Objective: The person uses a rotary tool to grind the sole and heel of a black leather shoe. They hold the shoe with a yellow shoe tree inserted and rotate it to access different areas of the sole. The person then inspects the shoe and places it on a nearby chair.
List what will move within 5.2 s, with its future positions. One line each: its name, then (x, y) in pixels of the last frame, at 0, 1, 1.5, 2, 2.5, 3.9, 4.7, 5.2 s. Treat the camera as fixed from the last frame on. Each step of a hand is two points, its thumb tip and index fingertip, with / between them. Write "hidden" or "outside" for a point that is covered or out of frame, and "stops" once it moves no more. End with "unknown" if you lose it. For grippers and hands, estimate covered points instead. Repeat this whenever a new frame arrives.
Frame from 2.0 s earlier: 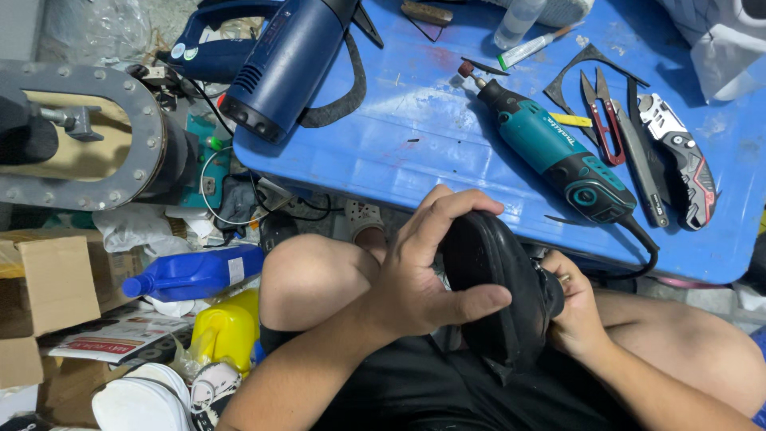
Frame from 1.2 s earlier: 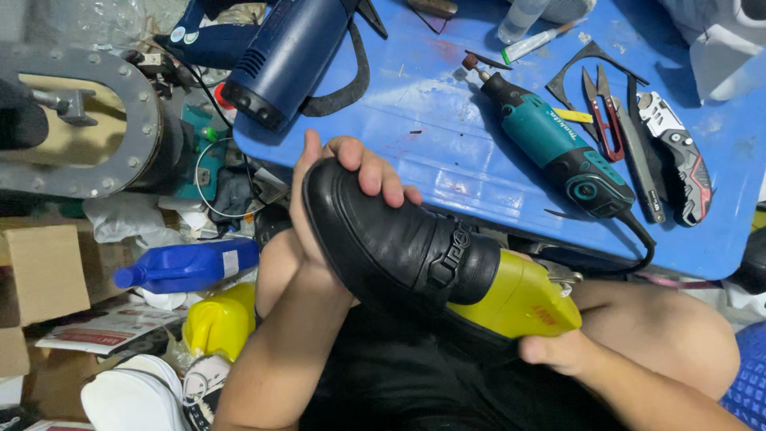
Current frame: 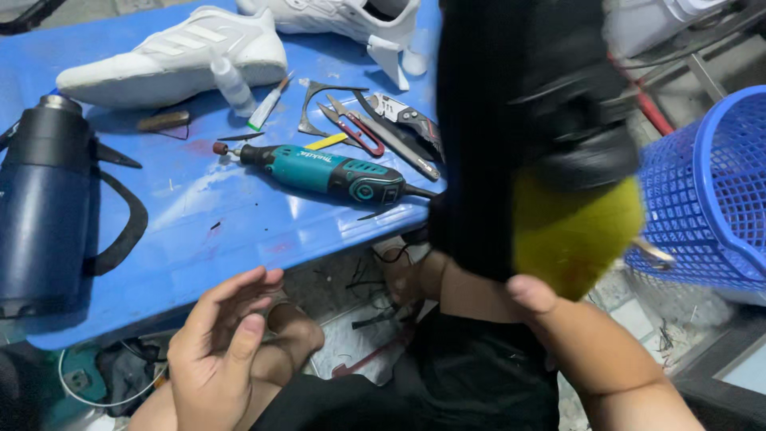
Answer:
black leather loafer with yellow shoe tree: (539, 156) (513, 64) (493, 63) stops
black leather loafer with yellow shoe tree: (548, 121) (548, 121) (531, 124) (612, 94) (458, 184) (196, 345) (252, 300) (245, 309)
left hand: (260, 317)/(255, 273) (276, 280)/(270, 251) (288, 284)/(283, 254) (262, 283)/(259, 249) (330, 335)/(317, 273) (248, 384)/(174, 298) (287, 366)/(241, 279) (258, 392)/(232, 278)
right hand: (533, 247)/(521, 171) (473, 113)/(517, 81) (521, 137)/(550, 126) (581, 136)/(646, 95) (497, 264)/(498, 147) (363, 311)/(345, 188) (398, 294)/(380, 161) (402, 298)/(390, 164)

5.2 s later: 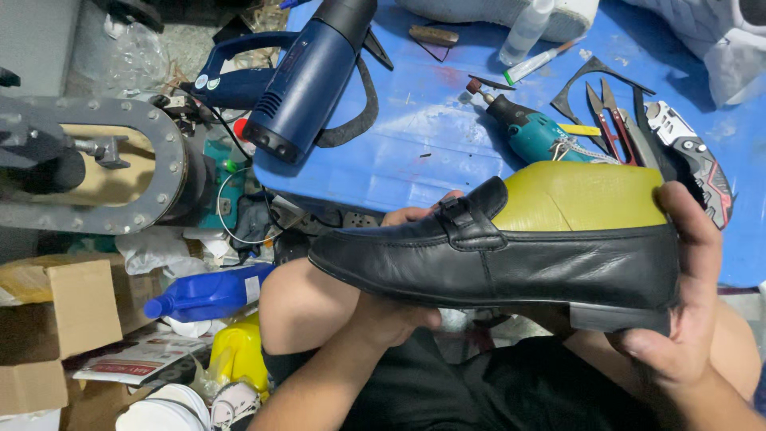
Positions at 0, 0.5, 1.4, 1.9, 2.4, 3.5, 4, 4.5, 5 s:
black leather loafer with yellow shoe tree: (503, 249) (518, 245) (435, 256) (412, 281) (405, 286) (343, 290) (208, 300) (364, 302) (371, 277)
silver, black and red folding utility knife: (692, 159) (692, 159) (692, 159) (692, 159) (692, 159) (676, 132) (700, 142) (748, 169) (748, 169)
teal rotary tool: (536, 134) (536, 134) (536, 134) (536, 134) (536, 134) (536, 134) (536, 134) (535, 170) (453, 179)
left hand: (438, 321)/(431, 204) (424, 270)/(449, 231) (372, 226)/(449, 229) (347, 265)/(450, 247) (339, 275)/(442, 235) (289, 304)/(329, 199) (148, 337)/(217, 227) (314, 308)/(366, 232) (329, 281)/(363, 216)
right hand: (628, 331)/(671, 190) (633, 323)/(658, 196) (491, 387)/(472, 396) (496, 372)/(472, 368) (494, 363)/(482, 343) (657, 176)/(669, 157) (665, 155)/(686, 126) (535, 219)/(557, 147) (460, 225)/(472, 156)

